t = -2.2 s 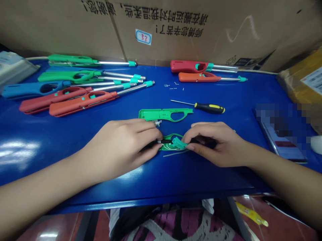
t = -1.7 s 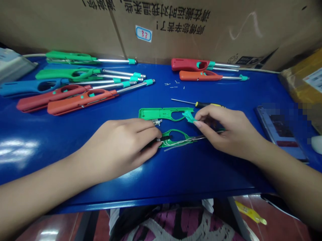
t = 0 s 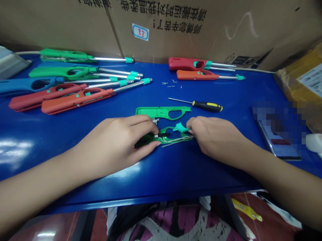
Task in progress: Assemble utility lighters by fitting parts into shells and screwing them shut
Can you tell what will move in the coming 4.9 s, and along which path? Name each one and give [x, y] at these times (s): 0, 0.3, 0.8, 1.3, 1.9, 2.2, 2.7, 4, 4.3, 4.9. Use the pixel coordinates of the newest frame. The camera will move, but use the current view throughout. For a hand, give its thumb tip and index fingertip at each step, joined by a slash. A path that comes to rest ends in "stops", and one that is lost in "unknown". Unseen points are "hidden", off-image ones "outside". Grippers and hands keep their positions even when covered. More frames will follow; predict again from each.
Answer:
teal plastic trigger: [180, 128] [178, 129] [178, 127] [175, 132] [175, 133] [174, 134] [173, 136] stops
left hand: [157, 141]/[156, 134] [157, 141]/[157, 134] [158, 142]/[157, 136] [157, 138]/[157, 135] [159, 138]/[157, 134] [159, 138]/[158, 134] [161, 140]/[160, 135] [157, 143]/[166, 135] stops
right hand: [195, 130]/[189, 132] [193, 131]/[187, 133] [193, 130]/[188, 132] [189, 135]/[187, 137] [185, 140]/[185, 142] [186, 141]/[185, 143] [184, 143]/[182, 142] [182, 142]/[179, 142] stops

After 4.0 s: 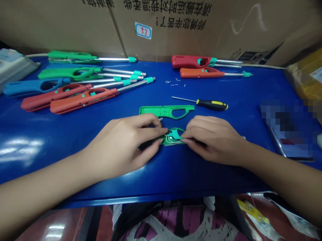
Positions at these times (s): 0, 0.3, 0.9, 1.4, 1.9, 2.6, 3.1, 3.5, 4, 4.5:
left hand: [160, 142]/[170, 134] [162, 144]/[170, 136] [162, 145]/[168, 135] [160, 144]/[167, 137] [159, 146]/[167, 139] [160, 144]/[169, 141] [161, 145]/[169, 138] [162, 147]/[169, 141] [160, 147]/[177, 137] [157, 147]/[176, 135]
right hand: [186, 141]/[183, 141] [186, 141]/[183, 141] [186, 140]/[184, 142] [184, 142]/[183, 142] [186, 142]/[182, 144] [185, 144]/[180, 142] [185, 144]/[176, 135] [184, 142]/[178, 136] [188, 132]/[189, 132] [185, 148]/[179, 143]

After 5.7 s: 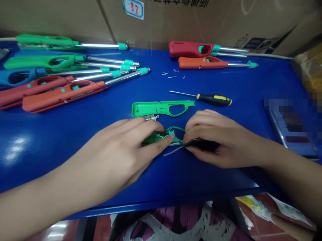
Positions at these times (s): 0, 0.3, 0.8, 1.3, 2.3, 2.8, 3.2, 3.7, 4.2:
left hand: [156, 152]/[173, 140] [156, 154]/[169, 145] stops
right hand: [192, 146]/[186, 146] [190, 145]/[185, 148] [190, 145]/[186, 148] [189, 148]/[181, 144] [192, 152]/[183, 141] [192, 153]/[185, 142] [192, 152]/[183, 143] [191, 151]/[183, 142] [191, 150]/[183, 142]

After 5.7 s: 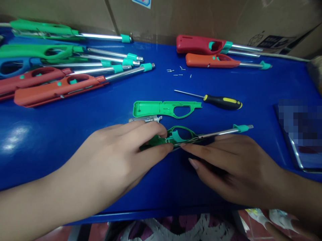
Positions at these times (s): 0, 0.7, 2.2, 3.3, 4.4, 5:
clear gas tank with valve: [145, 120] [145, 120] [145, 120] [145, 120] [141, 124] [135, 120]
left hand: [159, 155]/[171, 147] [160, 154]/[172, 146] [161, 155]/[172, 146] [161, 154]/[173, 146] [142, 125]/[142, 118] [133, 123]/[144, 118]
right hand: [195, 160]/[183, 148] [194, 160]/[182, 150] [193, 163]/[182, 150] [193, 162]/[182, 150] [187, 154]/[187, 149] [193, 143]/[194, 145]

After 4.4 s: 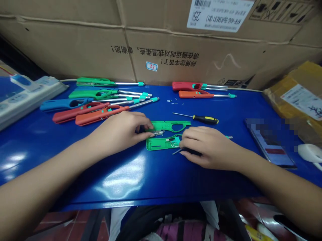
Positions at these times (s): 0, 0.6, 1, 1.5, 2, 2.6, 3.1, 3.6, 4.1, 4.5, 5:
clear gas tank with valve: [152, 134] [149, 131] [159, 138] [165, 141] [169, 141] [169, 141] [169, 141] stops
left hand: [154, 134]/[153, 130] [149, 133]/[154, 130] [159, 140]/[168, 136] [167, 145]/[180, 138] [166, 142]/[179, 138] [166, 143]/[179, 139] [166, 143]/[178, 139] [166, 144]/[179, 140] stops
right hand: [183, 152]/[184, 151] [187, 145]/[188, 147] [189, 141]/[184, 141] [187, 142]/[180, 143] [186, 142]/[180, 144] [187, 145]/[180, 146] [187, 143]/[183, 146] [187, 144]/[183, 147] stops

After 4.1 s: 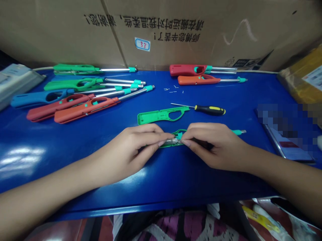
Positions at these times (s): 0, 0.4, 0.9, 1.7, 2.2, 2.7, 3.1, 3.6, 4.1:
clear gas tank with valve: [167, 141] [167, 142] [167, 142] [167, 142] [167, 143] [167, 144] [163, 140] stops
left hand: [162, 144]/[179, 140] [162, 144]/[179, 140] [162, 144]/[178, 141] [163, 146]/[177, 141] [164, 146]/[177, 143] [163, 146]/[177, 143] [168, 148]/[176, 132] [168, 142]/[173, 136] [168, 144]/[175, 138]
right hand: [187, 143]/[184, 147] [187, 142]/[185, 148] [186, 143]/[184, 148] [184, 144]/[183, 149] [184, 144]/[182, 149] [183, 146]/[182, 150] [183, 138]/[181, 141] [184, 138]/[181, 140] [185, 138]/[180, 143]

